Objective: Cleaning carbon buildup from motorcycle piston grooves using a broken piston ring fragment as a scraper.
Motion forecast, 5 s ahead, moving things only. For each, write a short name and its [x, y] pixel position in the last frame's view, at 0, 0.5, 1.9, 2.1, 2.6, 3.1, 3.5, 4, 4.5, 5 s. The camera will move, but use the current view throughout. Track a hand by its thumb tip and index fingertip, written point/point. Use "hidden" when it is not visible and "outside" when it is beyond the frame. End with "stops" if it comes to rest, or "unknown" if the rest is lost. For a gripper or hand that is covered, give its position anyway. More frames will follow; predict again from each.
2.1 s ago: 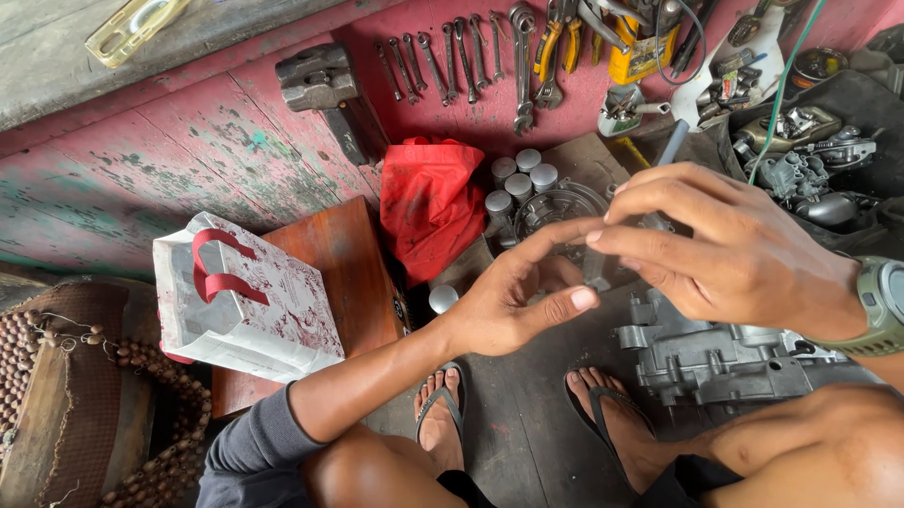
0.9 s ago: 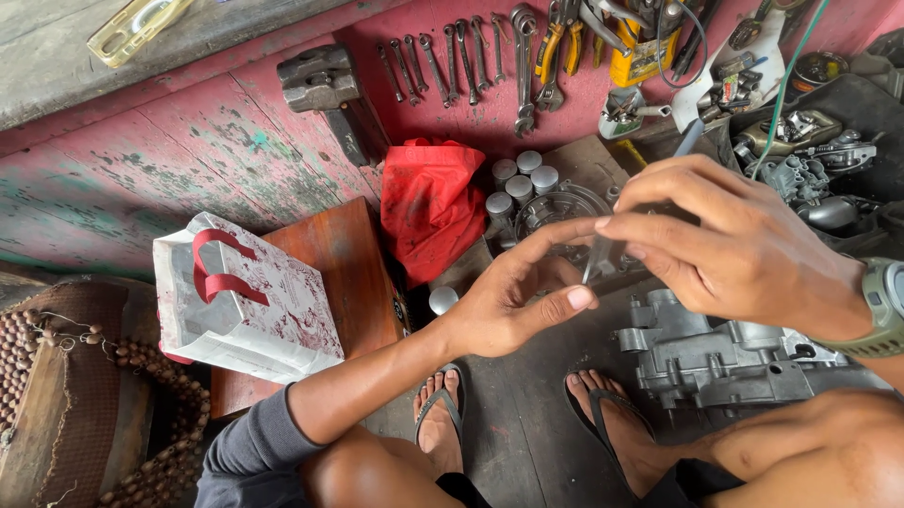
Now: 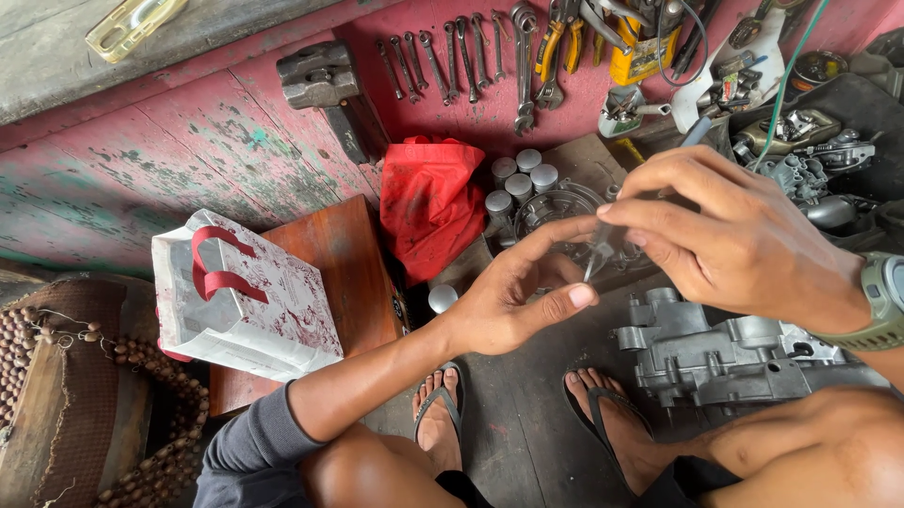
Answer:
right hand: [641, 231]/[611, 215] [637, 252]/[600, 232] [641, 235]/[609, 217] [638, 238]/[606, 219] [640, 238]/[609, 218] [639, 254]/[601, 236] [638, 232]/[609, 212] [643, 235]/[611, 215] [642, 248]/[605, 225] [638, 247]/[608, 226]

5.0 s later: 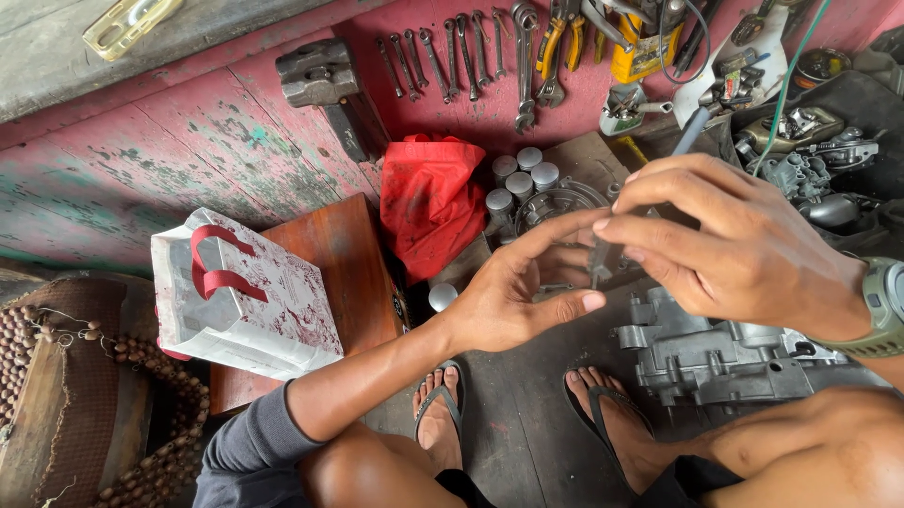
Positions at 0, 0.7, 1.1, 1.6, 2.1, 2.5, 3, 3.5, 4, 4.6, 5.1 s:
right hand: [640, 246]/[609, 225] [643, 235]/[608, 217] [643, 241]/[608, 219] [642, 234]/[609, 217] [643, 240]/[607, 220] [644, 247]/[606, 229] [642, 248]/[606, 228] [638, 242]/[605, 221] [640, 258]/[599, 232] [642, 252]/[600, 228] [643, 261]/[598, 240]

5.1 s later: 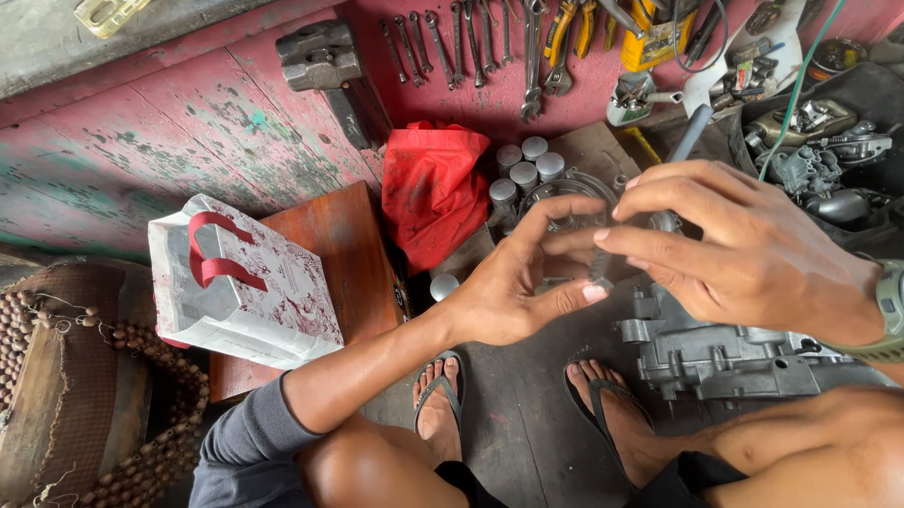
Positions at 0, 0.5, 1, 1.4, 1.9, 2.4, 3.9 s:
scraper blade with blue-grey handle: [648, 193] [649, 193] [655, 187] [666, 172] [660, 176] [651, 182] [642, 189]
thin metal piston ring: [565, 254] [564, 255] [565, 257] [562, 254] [560, 258] [568, 261] [544, 259]
left hand: [594, 300]/[598, 210] [595, 302]/[596, 213] [595, 308]/[597, 216] [591, 298]/[604, 212] [581, 299]/[608, 219] [561, 265]/[611, 237] [516, 204]/[570, 241]
right hand: [650, 254]/[605, 232] [654, 249]/[610, 229] [658, 237]/[616, 217] [661, 225]/[628, 208] [651, 228]/[617, 212] [635, 234]/[603, 215] [623, 229]/[592, 209]

